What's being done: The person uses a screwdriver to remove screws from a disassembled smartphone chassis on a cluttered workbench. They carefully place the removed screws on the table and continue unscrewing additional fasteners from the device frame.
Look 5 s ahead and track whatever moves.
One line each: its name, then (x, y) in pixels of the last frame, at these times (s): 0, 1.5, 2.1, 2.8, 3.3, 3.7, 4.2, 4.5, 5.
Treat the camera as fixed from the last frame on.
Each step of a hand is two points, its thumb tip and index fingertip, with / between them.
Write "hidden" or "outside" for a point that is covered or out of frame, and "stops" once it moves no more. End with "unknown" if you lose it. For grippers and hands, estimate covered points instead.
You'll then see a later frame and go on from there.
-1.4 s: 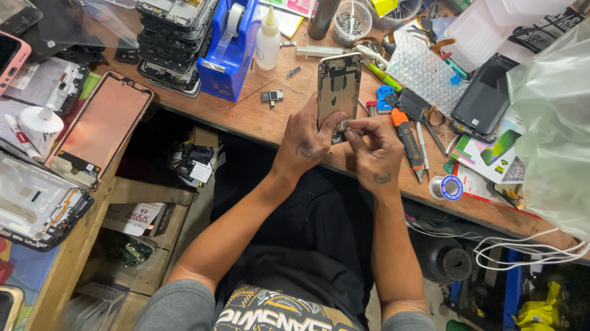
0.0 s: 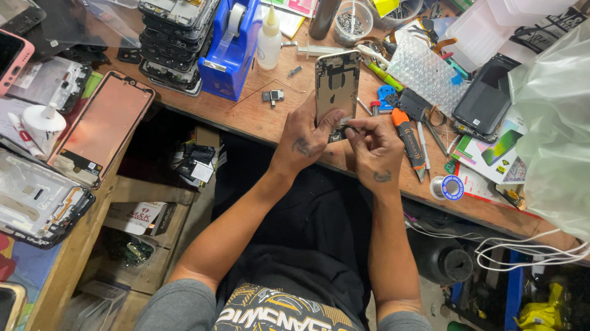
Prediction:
silver smartphone chassis: (336, 93) (332, 90) (326, 99) (325, 101) (326, 106) (330, 113) stops
charging port flex cable: (340, 131) (344, 131) (360, 123) (451, 151) (413, 143) (406, 138) (403, 98) (385, 92) (413, 71)
left hand: (342, 111)/(336, 96) (336, 106)/(332, 103) (330, 106)/(326, 93) (320, 105)/(307, 70) (320, 109)/(308, 69) (320, 109)/(319, 88) (315, 105)/(318, 94) (312, 103)/(315, 84) (315, 107)/(308, 86)
right hand: (349, 132)/(352, 123) (352, 126)/(356, 129) (368, 124)/(382, 113) (453, 149)/(480, 145) (411, 151)/(427, 147) (401, 149)/(414, 140) (403, 107)/(415, 101) (389, 102)/(400, 96) (417, 62)/(420, 65)

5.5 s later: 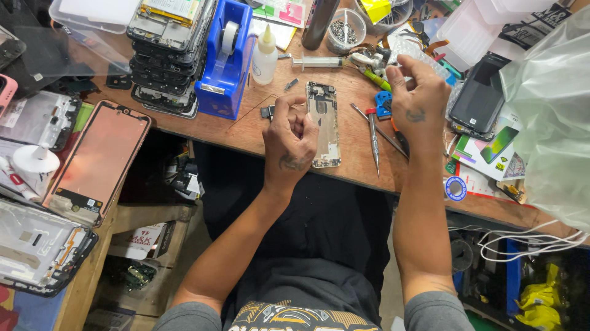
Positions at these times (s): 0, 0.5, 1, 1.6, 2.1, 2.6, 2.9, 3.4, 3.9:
silver smartphone chassis: (324, 124) (326, 120) (327, 129) (330, 127) (329, 148) (327, 148) stops
red-capped precision screwdriver: (373, 139) (373, 139) (391, 133) (396, 131) (423, 116) (386, 84) (370, 89) (361, 90) (360, 89)
left hand: (309, 117)/(305, 100) (306, 112)/(300, 95) (311, 119)/(307, 98) (313, 117)/(313, 97) (321, 125)/(312, 108) (335, 124)/(325, 100) (332, 125)/(323, 105) (330, 127)/(321, 107) (329, 128)/(320, 110)
right hand: (391, 65)/(402, 54) (351, 138)/(356, 124) (377, 139)/(386, 126) (380, 135)/(385, 121) (400, 115)/(410, 116) (353, 86)/(383, 52) (348, 88)/(375, 60) (334, 92)/(357, 61) (338, 97)/(357, 64)

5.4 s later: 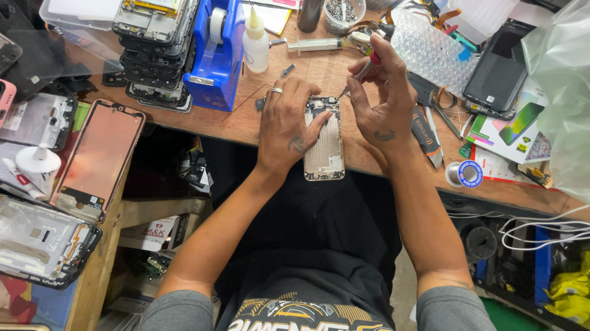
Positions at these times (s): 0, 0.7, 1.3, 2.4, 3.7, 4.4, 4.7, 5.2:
right hand: (348, 81)/(376, 42) (341, 84)/(362, 48) (350, 75)/(360, 48) (348, 75)/(371, 36) (352, 74)/(374, 38) (346, 77)/(364, 43) (347, 77)/(367, 42) (366, 70)/(392, 32)

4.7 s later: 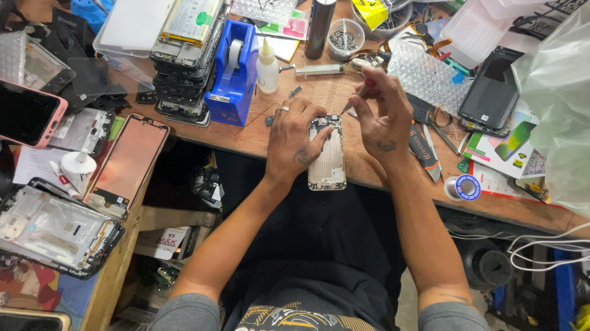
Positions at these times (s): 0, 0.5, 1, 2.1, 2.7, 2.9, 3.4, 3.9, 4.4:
red-capped precision screwdriver: (357, 97) (365, 92) (364, 86) (365, 95) stops
left hand: (331, 129)/(324, 114) (331, 124)/(328, 116) (333, 119)/(329, 117) (330, 113)/(326, 113) (330, 121)/(325, 118) (329, 119)/(325, 118) (331, 115)/(327, 116) stops
right hand: (351, 97)/(366, 66) (367, 91)/(387, 57) (363, 90)/(374, 57) (364, 87)/(387, 59) stops

